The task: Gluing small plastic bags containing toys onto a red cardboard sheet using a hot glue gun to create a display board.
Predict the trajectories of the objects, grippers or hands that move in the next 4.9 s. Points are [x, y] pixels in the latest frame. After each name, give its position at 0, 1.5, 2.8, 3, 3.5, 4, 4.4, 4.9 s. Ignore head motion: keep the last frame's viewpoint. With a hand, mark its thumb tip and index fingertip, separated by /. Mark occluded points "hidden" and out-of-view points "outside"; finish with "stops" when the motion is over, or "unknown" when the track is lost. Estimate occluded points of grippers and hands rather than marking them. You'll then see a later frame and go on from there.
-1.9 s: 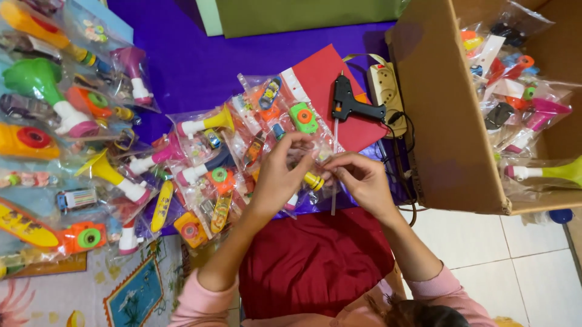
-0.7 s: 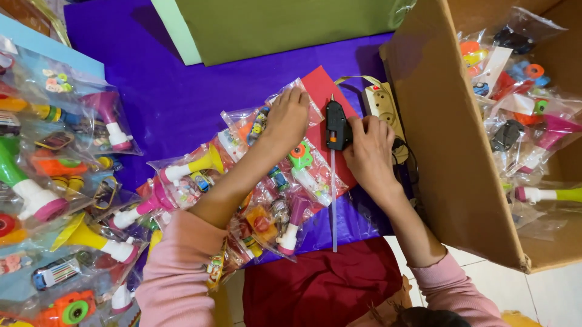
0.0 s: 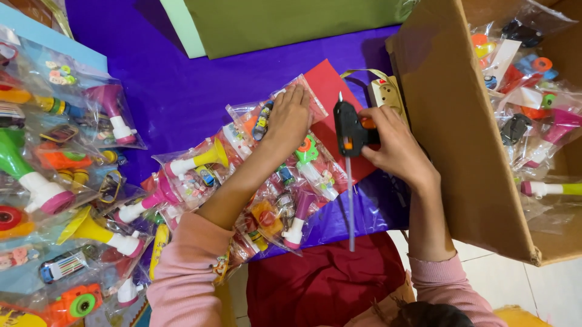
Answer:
black hot glue gun: [350, 129] [341, 70] [333, 72] stops
right hand: [367, 150]/[358, 116] [324, 79]/[334, 101] stops

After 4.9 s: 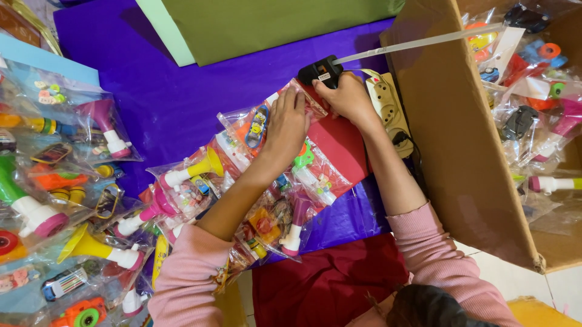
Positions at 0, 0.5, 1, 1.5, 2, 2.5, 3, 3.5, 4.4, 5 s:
left hand: [311, 114]/[302, 92] [310, 114]/[297, 92] [310, 113]/[294, 85] stops

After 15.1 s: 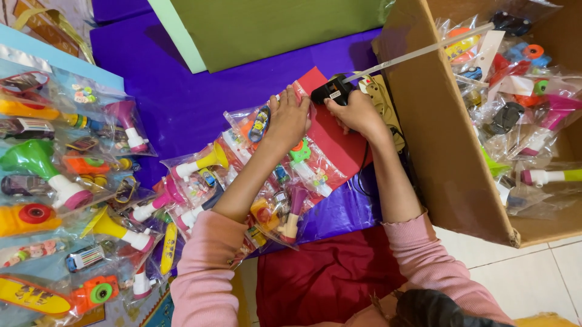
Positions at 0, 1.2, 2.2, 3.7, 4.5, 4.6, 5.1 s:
right hand: [326, 105]/[333, 121] [326, 107]/[339, 132] [327, 110]/[339, 133] [328, 112]/[341, 137] stops

